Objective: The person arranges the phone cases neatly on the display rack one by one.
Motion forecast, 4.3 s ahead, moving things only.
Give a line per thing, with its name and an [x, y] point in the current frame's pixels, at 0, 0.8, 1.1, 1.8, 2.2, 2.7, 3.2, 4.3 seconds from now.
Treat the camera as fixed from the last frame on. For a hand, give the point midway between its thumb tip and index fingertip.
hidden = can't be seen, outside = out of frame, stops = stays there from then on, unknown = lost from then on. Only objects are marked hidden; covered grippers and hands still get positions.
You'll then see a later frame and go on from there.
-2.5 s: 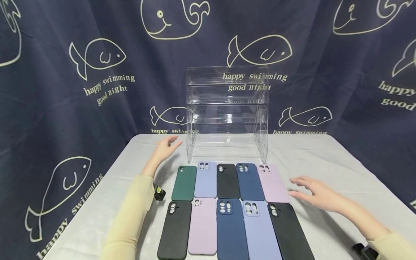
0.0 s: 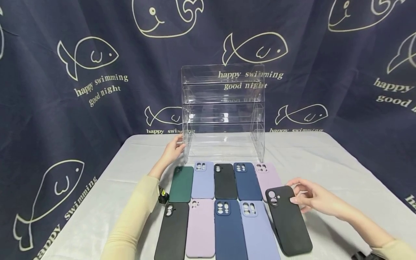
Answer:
black phone case: [288, 220] [285, 183] [283, 172] [279, 138] [276, 122] [272, 108] [267, 89] [257, 60]
right hand: [294, 195] [295, 163] [295, 153] [293, 120] [292, 104] [289, 90] [286, 71] [275, 44]

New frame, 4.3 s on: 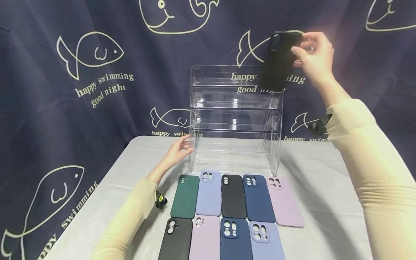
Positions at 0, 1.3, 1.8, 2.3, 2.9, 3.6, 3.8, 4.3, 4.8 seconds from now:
black phone case: [279, 61] [258, 55] [253, 60] stops
right hand: [302, 42] [276, 39] [268, 48] [266, 55] [270, 52] [271, 57] [274, 58] [281, 69] [282, 87]

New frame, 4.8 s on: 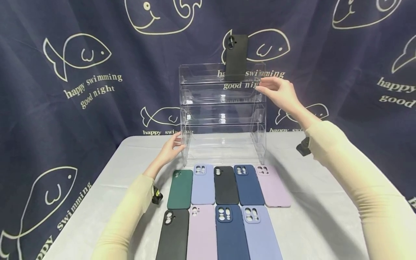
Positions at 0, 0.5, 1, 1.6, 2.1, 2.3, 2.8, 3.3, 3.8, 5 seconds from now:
right hand: [263, 83] [260, 102] [260, 131] [261, 161] [266, 184] [266, 195] [269, 208] [269, 211] [271, 215] [268, 213]

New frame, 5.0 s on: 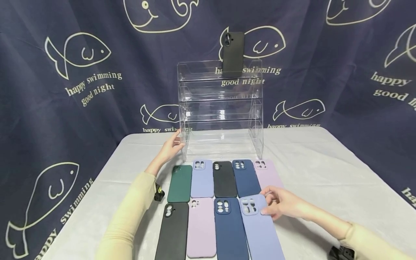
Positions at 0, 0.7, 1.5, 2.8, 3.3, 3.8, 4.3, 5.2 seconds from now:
periwinkle phone case: [261, 227] [260, 203] [257, 178] [254, 147] [248, 128] [241, 107] [238, 88] [229, 70]
right hand: [265, 205] [268, 179] [270, 157] [268, 128] [261, 108] [255, 87] [254, 68] [244, 50]

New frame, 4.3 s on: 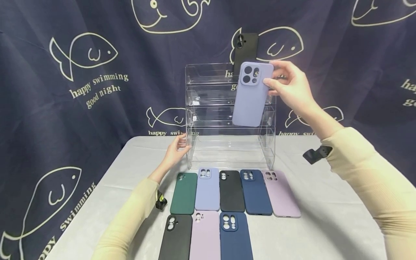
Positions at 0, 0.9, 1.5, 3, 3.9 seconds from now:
periwinkle phone case: [252, 95] [242, 74] [231, 59] [217, 57] [217, 57]
right hand: [270, 72] [258, 52] [249, 41] [232, 47] [226, 54]

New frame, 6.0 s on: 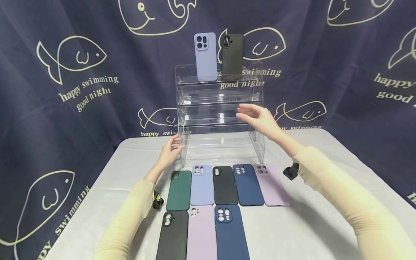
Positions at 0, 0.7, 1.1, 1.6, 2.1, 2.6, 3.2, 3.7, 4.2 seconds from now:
right hand: [243, 110] [249, 140] [246, 159] [238, 183] [239, 206] [240, 209] [245, 217] [245, 215] [238, 212]

